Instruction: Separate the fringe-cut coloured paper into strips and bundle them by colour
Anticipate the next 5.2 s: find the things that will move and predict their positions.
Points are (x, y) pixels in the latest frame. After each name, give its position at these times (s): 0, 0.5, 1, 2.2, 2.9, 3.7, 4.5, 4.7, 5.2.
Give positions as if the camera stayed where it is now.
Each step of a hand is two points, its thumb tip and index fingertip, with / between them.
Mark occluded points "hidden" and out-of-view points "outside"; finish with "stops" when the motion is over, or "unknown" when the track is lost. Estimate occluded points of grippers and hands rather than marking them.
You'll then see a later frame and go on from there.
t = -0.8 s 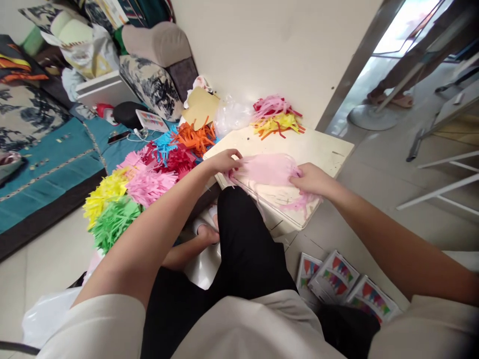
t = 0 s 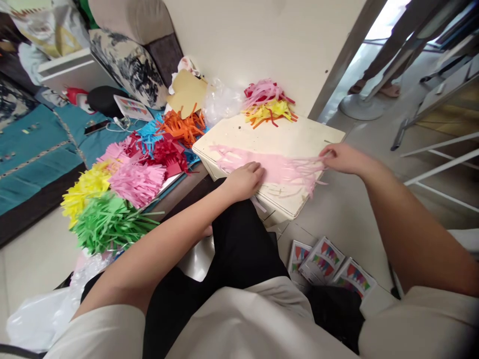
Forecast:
left hand: (259, 180)/(262, 173) (264, 179)/(263, 177) (257, 176)/(258, 180) (250, 169)/(253, 166) (280, 196)/(273, 174) (281, 196)/(271, 173) (282, 196)/(271, 171) (281, 195)/(271, 172) (280, 197)/(276, 174)
right hand: (321, 162)/(319, 159) (273, 182)/(268, 179) (272, 182)/(271, 176) (278, 172)/(280, 175) (278, 167)/(279, 171) (283, 170)/(281, 173) (284, 169)/(282, 171) (284, 170)/(283, 172) (303, 169)/(302, 173)

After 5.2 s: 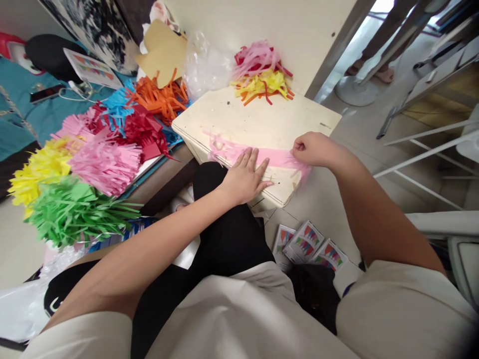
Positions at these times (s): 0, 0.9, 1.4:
left hand: (271, 183)/(267, 159) (266, 182)/(266, 159) (249, 164)/(252, 162)
right hand: (295, 154)/(295, 158) (284, 183)/(272, 165) (276, 171)/(270, 171)

